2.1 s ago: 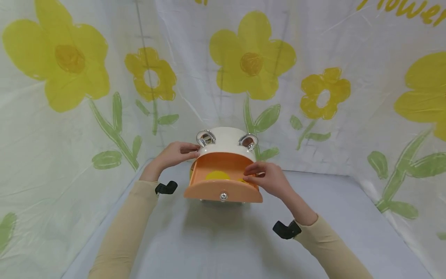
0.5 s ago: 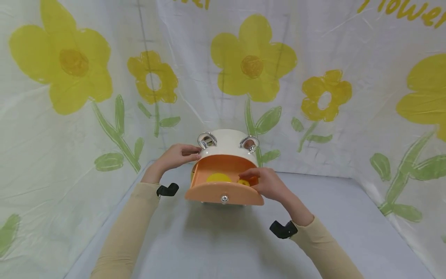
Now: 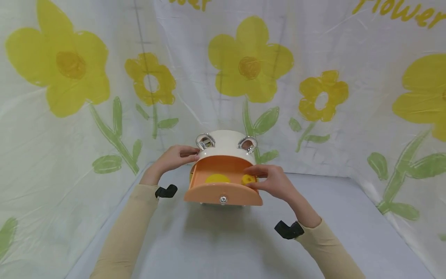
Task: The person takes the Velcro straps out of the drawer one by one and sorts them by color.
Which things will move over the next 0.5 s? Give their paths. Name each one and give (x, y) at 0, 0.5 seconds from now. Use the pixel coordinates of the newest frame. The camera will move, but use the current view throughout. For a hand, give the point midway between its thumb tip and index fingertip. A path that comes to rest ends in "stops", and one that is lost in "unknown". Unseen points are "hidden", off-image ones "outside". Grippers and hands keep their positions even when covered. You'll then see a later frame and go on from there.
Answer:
small yellow Velcro roll: (249, 180) (260, 177)
right hand: (242, 179) (255, 176)

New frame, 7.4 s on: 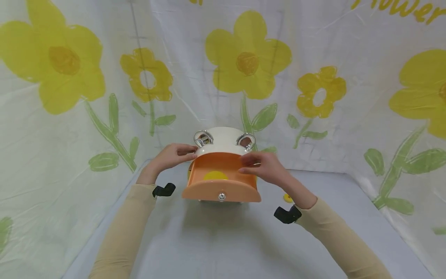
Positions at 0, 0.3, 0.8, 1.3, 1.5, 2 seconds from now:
right hand: (236, 167) (228, 170) (218, 174) (213, 176) stops

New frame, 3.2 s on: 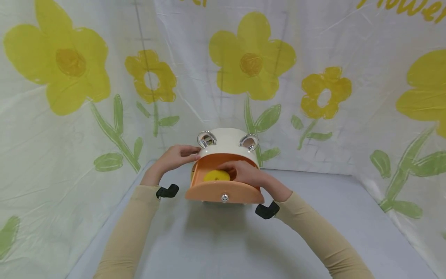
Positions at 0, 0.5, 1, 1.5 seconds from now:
large yellow Velcro roll: (217, 177) (224, 173) (238, 171) (256, 169)
right hand: (215, 178) (222, 174) (236, 172) (255, 169)

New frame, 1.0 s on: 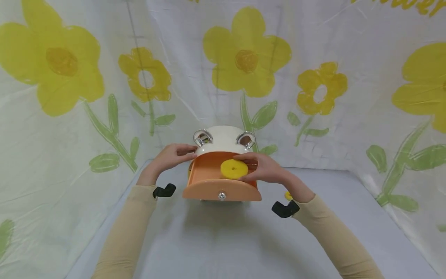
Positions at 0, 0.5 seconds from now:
large yellow Velcro roll: (234, 169) (253, 167)
right hand: (233, 170) (251, 167)

